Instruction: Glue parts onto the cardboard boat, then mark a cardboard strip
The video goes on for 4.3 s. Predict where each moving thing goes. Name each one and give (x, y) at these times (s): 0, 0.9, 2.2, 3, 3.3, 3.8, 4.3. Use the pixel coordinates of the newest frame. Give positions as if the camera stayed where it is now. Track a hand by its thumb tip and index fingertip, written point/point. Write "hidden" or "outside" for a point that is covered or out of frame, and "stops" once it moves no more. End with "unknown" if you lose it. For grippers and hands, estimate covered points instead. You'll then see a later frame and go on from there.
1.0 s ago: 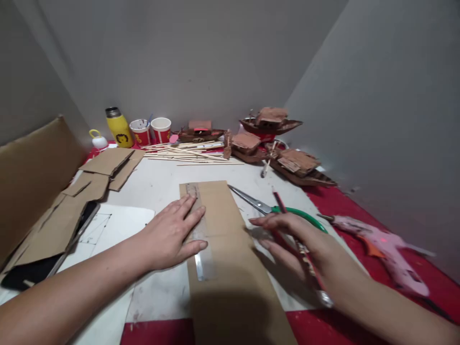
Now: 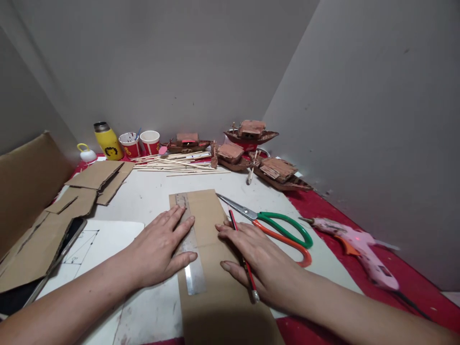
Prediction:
red pencil: (243, 254) (275, 226) (221, 190) stops
right hand: (228, 261)/(219, 237) (263, 229)/(253, 215) (206, 180)/(199, 189) (204, 186)/(203, 186) stops

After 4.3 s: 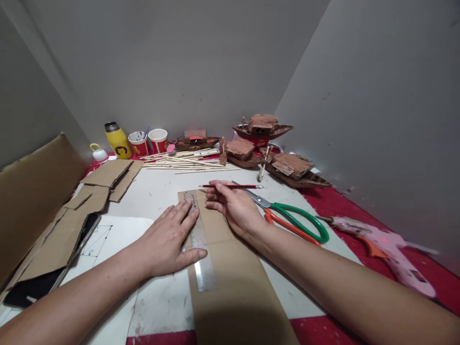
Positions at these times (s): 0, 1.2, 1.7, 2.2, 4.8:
red pencil: (231, 187) (255, 178) (243, 179) (248, 179) (238, 181)
left hand: (205, 254)/(199, 211) (206, 255)/(200, 210) (206, 256)/(199, 211) (206, 256)/(199, 211) (183, 216)/(194, 198)
right hand: (212, 182)/(212, 184) (233, 173)/(229, 173) (227, 175)/(227, 182) (226, 174)/(227, 182) (218, 182)/(216, 178)

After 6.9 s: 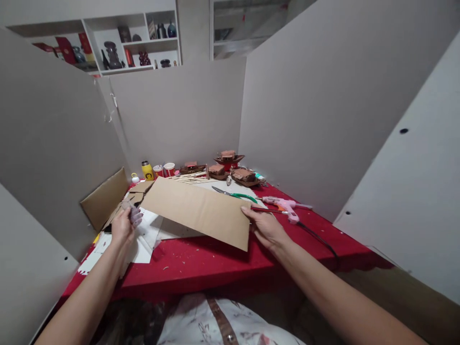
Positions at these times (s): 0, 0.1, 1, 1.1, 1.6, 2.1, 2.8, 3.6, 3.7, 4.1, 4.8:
long brown cardboard strip: (198, 211) (201, 211) (195, 216) (195, 216) (195, 216) (195, 216) (193, 221) (180, 209) (179, 215) (202, 226) (208, 229)
clear plastic ruler: (132, 213) (133, 222) (153, 222) (155, 222) (180, 216) (198, 209) (206, 200) (211, 175) (217, 169) (218, 168) (206, 191)
red pencil: (264, 210) (266, 209) (239, 187) (227, 195) (210, 214) (216, 214) (222, 208) (231, 193) (234, 189) (232, 188) (222, 201)
right hand: (239, 208)/(239, 204) (242, 207)/(243, 203) (226, 182)/(224, 180) (216, 191)/(213, 188) (201, 224)/(196, 203) (212, 215)/(203, 201) (217, 208)/(213, 197) (221, 192)/(221, 183) (223, 187)/(224, 178) (222, 186)/(225, 176) (216, 200)/(214, 191)

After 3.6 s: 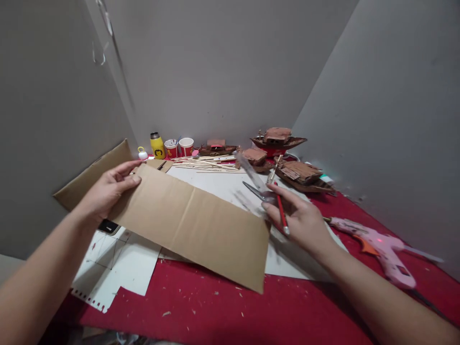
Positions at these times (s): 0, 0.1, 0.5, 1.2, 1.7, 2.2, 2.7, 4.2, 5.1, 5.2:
long brown cardboard strip: (193, 225) (190, 236) (220, 240) (228, 246) (229, 235) stops
clear plastic ruler: (249, 171) (263, 162) (267, 161) (234, 192) (219, 211) (219, 214) (219, 217) stops
red pencil: (281, 208) (292, 204) (288, 202) (259, 215) (257, 220) (246, 222) stops
left hand: (147, 179)/(145, 164) (146, 167)/(148, 155) (221, 174)/(225, 170) (218, 236)/(220, 215) (227, 233)/(226, 208) (227, 213)/(229, 194) (227, 216)/(224, 196) (222, 215)/(220, 193) (218, 209)/(220, 195) (218, 209)/(220, 195)
right hand: (263, 203)/(263, 185) (269, 197)/(272, 178) (270, 196)/(275, 176) (249, 212)/(247, 194) (241, 214)/(237, 199) (238, 223)/(236, 200) stops

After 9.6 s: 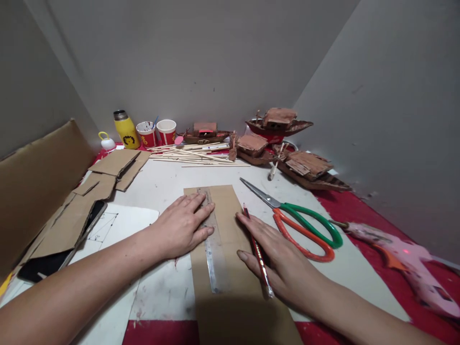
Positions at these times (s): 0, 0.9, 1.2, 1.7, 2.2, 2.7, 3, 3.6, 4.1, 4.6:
red pencil: (257, 250) (257, 250) (257, 249) (257, 250) (256, 249) (255, 252) (256, 250) (252, 250) (248, 244) (252, 244)
right hand: (244, 249)/(238, 213) (243, 250)/(238, 213) (244, 250)/(239, 214) (244, 250)/(238, 215) (245, 250)/(238, 215) (242, 250)/(236, 216) (243, 250)/(237, 215) (239, 249)/(233, 215) stops

